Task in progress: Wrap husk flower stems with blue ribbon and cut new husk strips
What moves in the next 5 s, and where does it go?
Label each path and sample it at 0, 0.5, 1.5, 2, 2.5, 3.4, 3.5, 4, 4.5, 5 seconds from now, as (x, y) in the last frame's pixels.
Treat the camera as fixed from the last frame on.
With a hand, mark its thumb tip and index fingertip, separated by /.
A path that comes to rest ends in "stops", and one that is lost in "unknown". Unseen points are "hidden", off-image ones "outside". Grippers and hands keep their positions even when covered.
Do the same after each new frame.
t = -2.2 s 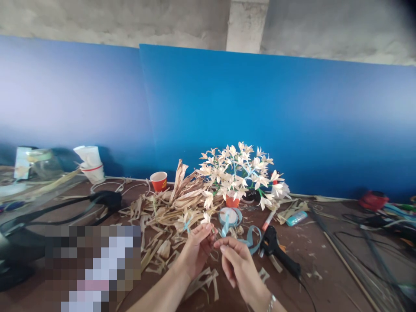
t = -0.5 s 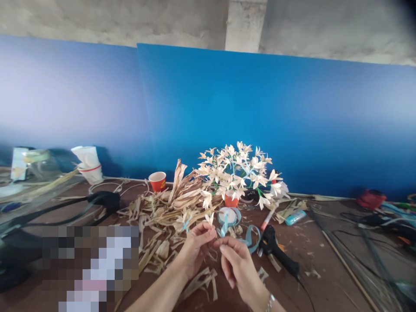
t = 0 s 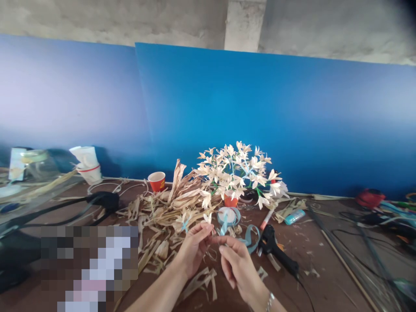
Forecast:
husk flower sprig on a wire stem: (208, 220) (211, 224) (214, 226) (214, 224) (217, 223) (214, 217) (216, 217) (228, 211) (232, 226) (230, 229)
left hand: (212, 226)/(211, 233) (214, 230)/(213, 235) (217, 234)/(215, 239) (215, 230)/(217, 238) (219, 232)/(221, 241) (217, 229)/(215, 235) (218, 228)/(216, 234) (223, 224)/(220, 230) (228, 231)/(228, 235) (221, 233)/(222, 233)
right hand: (220, 246)/(212, 242) (219, 244)/(214, 248) (220, 246)/(220, 253) (216, 241)/(215, 250) (219, 239)/(218, 250) (225, 233)/(222, 239) (229, 230)/(226, 235) (252, 217)/(251, 238) (241, 227)/(244, 241) (247, 209)/(236, 214)

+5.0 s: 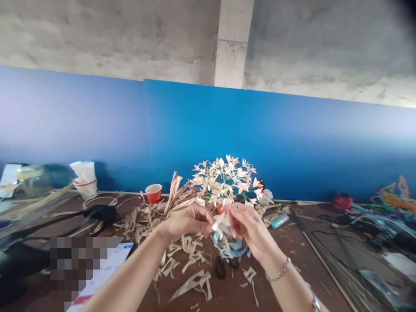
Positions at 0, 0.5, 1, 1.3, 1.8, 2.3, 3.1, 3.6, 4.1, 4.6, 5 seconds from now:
husk flower sprig on a wire stem: (220, 225) (223, 217) (223, 221) (227, 218) (228, 216) (228, 215) (227, 217) (220, 238) stops
black hot glue gun: (266, 252) (266, 252) (266, 252) (266, 252) (266, 252) (266, 252) (266, 252) (260, 243) (234, 242) stops
left hand: (214, 229)/(214, 230) (217, 220)/(217, 224) (217, 225)/(218, 228) (222, 223)/(221, 227) (226, 221)/(222, 227) (228, 224)/(225, 226) (228, 225)/(226, 232) (217, 233)/(215, 238) (217, 234)/(214, 240) stops
right hand: (232, 208)/(225, 214) (229, 216)/(231, 224) (229, 213)/(229, 221) (234, 211)/(231, 218) (230, 220)/(228, 227) (225, 218)/(228, 224) (230, 221)/(230, 225) (267, 255)/(264, 243) (231, 248)/(236, 246) (231, 245)/(236, 251) (231, 245)/(232, 247)

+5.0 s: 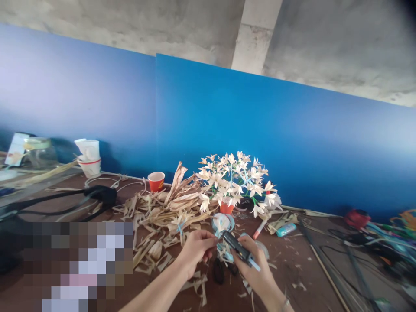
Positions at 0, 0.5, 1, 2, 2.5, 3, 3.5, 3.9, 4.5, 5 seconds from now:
husk flower sprig on a wire stem: (220, 244) (221, 243) (221, 243) (221, 244) (222, 240) (225, 242) (221, 240) (218, 245) (211, 227) (212, 226)
black hot glue gun: (238, 247) (238, 246) (238, 249) (237, 248) (250, 245) (269, 259) stops
light blue ribbon: (228, 257) (228, 257) (228, 257) (228, 257) (228, 257) (228, 257) (233, 259) (225, 247) (208, 241) (210, 241)
left hand: (220, 238)/(216, 243) (220, 238)/(215, 243) (219, 238)/(216, 244) (220, 238)/(215, 243) (219, 239)/(216, 243) (222, 238)/(218, 242) (216, 236)/(211, 240) (213, 239)/(208, 243) (209, 239)/(205, 241) (210, 240)/(205, 243)
right hand: (233, 250)/(234, 252) (234, 250)/(234, 250) (235, 254)/(234, 250) (235, 254)/(234, 252) (242, 247)/(242, 245) (273, 273)/(272, 254) (243, 264)/(236, 259) (230, 249)/(228, 252) (212, 236)/(216, 249) (210, 237)/(215, 249)

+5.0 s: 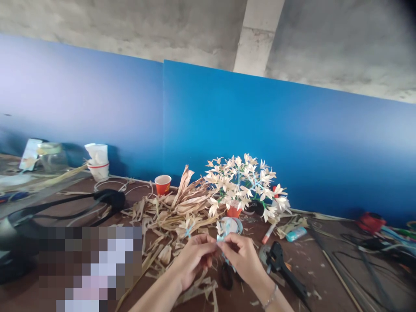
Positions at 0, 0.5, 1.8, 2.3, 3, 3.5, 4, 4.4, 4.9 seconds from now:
husk flower sprig on a wire stem: (221, 231) (222, 230) (220, 230) (217, 233) (226, 247) (231, 246) (231, 236) (225, 236) (225, 238)
light blue ribbon: (224, 247) (225, 248) (227, 266) (225, 248) (232, 273) (242, 279) (232, 254) (238, 269) (237, 266)
left hand: (220, 245)/(214, 248) (220, 244)/(215, 248) (220, 238)/(215, 249) (215, 240)/(213, 248) (222, 253)/(218, 262) (229, 261)/(228, 257) (218, 243)/(217, 249) (223, 243)/(219, 251) (223, 248)/(219, 256)
right hand: (220, 241)/(224, 253) (222, 240)/(225, 253) (223, 236)/(227, 254) (229, 238)/(228, 235) (234, 251)/(229, 255) (239, 255)/(233, 255) (238, 236)/(237, 230) (223, 241)/(225, 246) (225, 245)/(227, 252)

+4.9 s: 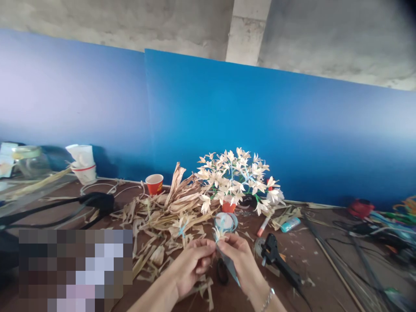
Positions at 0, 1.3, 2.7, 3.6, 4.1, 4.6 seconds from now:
left hand: (217, 245)/(213, 254) (216, 243)/(217, 252) (217, 254)/(215, 257) (220, 245)/(214, 254) (216, 246)/(212, 253) (215, 245)/(211, 253)

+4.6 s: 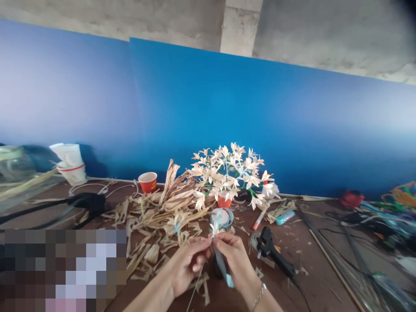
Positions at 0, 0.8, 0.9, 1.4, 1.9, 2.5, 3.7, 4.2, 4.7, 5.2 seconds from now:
husk flower sprig on a wire stem: (214, 230) (216, 233) (216, 233) (215, 233) (217, 231) (222, 223) (225, 222) (223, 224) (223, 222) (221, 220)
light blue ribbon: (222, 264) (221, 265) (220, 264) (218, 266) (216, 253) (226, 253) (227, 250) (228, 254) (228, 247) (225, 249)
left hand: (211, 240)/(207, 248) (214, 241)/(209, 250) (215, 244)/(209, 250) (215, 249)/(210, 252) (211, 247)/(209, 257) (225, 235)/(218, 244) (223, 231)/(218, 237) (223, 237)/(220, 243) (225, 233)/(223, 240) (220, 229)/(219, 235)
right hand: (214, 238)/(211, 242) (215, 238)/(215, 248) (215, 239)/(215, 247) (213, 240)/(217, 248) (213, 238)/(216, 245) (224, 233)/(224, 239) (225, 230)/(221, 225) (224, 231)/(225, 234) (226, 228)/(225, 233) (222, 231)/(222, 235)

